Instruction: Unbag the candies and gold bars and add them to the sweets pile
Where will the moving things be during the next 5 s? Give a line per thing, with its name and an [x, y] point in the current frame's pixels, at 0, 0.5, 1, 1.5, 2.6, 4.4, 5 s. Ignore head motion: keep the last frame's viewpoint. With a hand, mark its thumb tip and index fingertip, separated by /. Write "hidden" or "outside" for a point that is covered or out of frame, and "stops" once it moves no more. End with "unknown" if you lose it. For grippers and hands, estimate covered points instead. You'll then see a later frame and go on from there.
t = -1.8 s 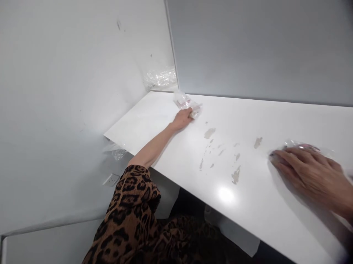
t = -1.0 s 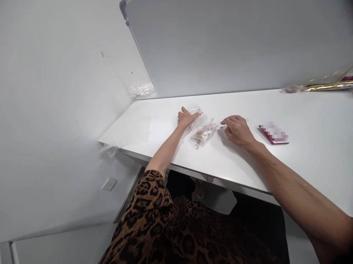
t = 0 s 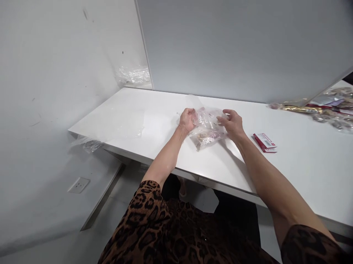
clear perforated plastic bag: [203, 117] [201, 118] [196, 113] [197, 93] [120, 127] [114, 125] [114, 125]
pair of red and white gold bar packs: [203, 116] [211, 116] [206, 113] [208, 113] [216, 120] hidden [210, 119]
left hand: [196, 107]/[198, 112] [196, 107]/[200, 112] [192, 103]/[199, 105] [190, 79]/[203, 78] [84, 135]/[77, 134] unknown
right hand: [216, 116]/[221, 113] [220, 120]/[225, 116] [241, 115]/[241, 117] [250, 101]/[244, 112] [233, 116]/[231, 119] [264, 125]/[266, 125] [261, 144]/[269, 145]

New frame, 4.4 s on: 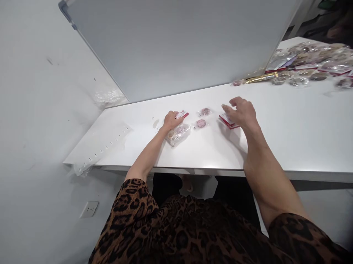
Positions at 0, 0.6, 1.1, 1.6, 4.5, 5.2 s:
stack of red and white gold bar packs: [228, 120] [230, 121] [285, 106] [273, 63] [276, 63] [276, 63]
clear plastic candy wrap: [179, 134] [179, 134] [179, 134] [179, 134] [179, 134] [181, 141]
right hand: [223, 107]/[226, 106] [227, 124]/[234, 123] [281, 101]/[294, 104] [266, 66]/[266, 70] [252, 76]/[255, 79] [185, 144]/[184, 139]

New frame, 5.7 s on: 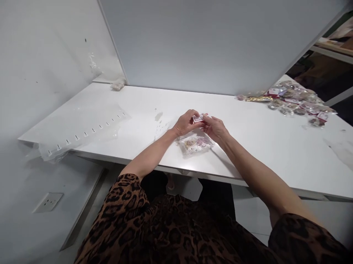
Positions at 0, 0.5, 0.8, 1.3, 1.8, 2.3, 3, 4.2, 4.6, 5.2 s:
pair of red and white gold bar packs: [199, 119] [242, 123] [267, 128] [281, 88] [275, 92] stops
clear plastic candy wrap: [195, 144] [195, 144] [195, 144] [195, 144] [195, 144] [197, 125] [196, 117] [211, 115] [191, 126] [197, 131]
round gold wrapped candy: [189, 145] [189, 145] [189, 145] [189, 145] [189, 145] [193, 125] hidden [201, 120] [179, 116] [187, 117]
round pink wrapped candy: [202, 142] [202, 142] [202, 142] [202, 142] [202, 142] hidden hidden hidden [188, 125] [192, 127]
left hand: [202, 123]/[197, 117] [194, 120]/[195, 114] [192, 119]/[192, 113] [191, 119]/[192, 114] [190, 119]/[192, 114] [191, 105]/[191, 112] [194, 111]/[189, 111] [199, 115]/[197, 116] [172, 108]/[172, 110] unknown
right hand: [201, 112]/[203, 119] [236, 124]/[243, 123] [262, 124]/[270, 128] [275, 86]/[282, 92] [222, 143]/[217, 127] [199, 123]/[199, 127] [194, 123]/[199, 116] [230, 101]/[228, 109] [223, 111]/[208, 113] [243, 115]/[221, 118]

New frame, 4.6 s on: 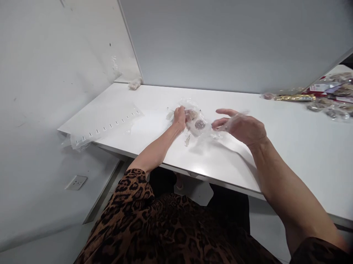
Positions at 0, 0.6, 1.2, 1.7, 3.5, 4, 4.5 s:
clear plastic candy wrap: [203, 126] [208, 132] [214, 138] [220, 113] hidden hidden [263, 139]
round gold wrapped candy: [191, 115] [199, 116] [209, 118] [211, 110] [215, 128] stops
round pink wrapped candy: [200, 125] [204, 127] [208, 129] [207, 124] [232, 135] stops
right hand: [240, 112]/[223, 113] [265, 117]/[237, 119] [220, 113]/[223, 120] [239, 103]/[233, 111] unknown

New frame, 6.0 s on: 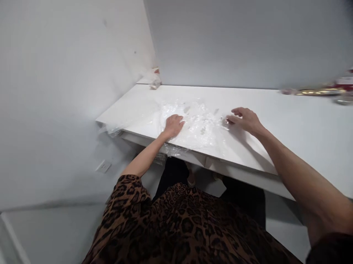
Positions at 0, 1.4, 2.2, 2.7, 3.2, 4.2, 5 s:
clear plastic candy wrap: [193, 125] hidden [134, 103] stops
round gold wrapped candy: hidden [223, 125] [216, 117] [206, 106] [206, 106] hidden hidden
round pink wrapped candy: [227, 120] [231, 125] [232, 127] [206, 102] stops
bundle of sweets in crinkled clear wrap: [156, 83] [156, 83] [156, 83] [161, 79] [159, 83] [190, 98] [197, 88]
right hand: [225, 116]/[232, 113] [226, 122]/[230, 119] [225, 123]/[229, 122] unknown

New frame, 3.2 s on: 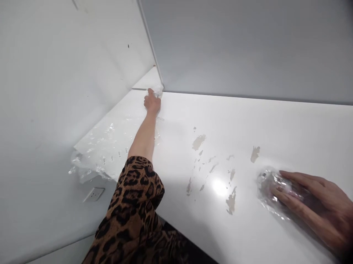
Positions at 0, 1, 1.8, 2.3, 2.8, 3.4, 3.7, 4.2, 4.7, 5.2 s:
bundle of sweets in crinkled clear wrap: [157, 92] [201, 112] [213, 101] [217, 104] [210, 103] [214, 112] [219, 115] [220, 121] [210, 110] [215, 112]
left hand: [157, 98]/[152, 93] [192, 109]/[198, 107] [205, 96]/[203, 102] [199, 101]/[194, 103] [210, 103]/[213, 106] [211, 109]/[211, 109] unknown

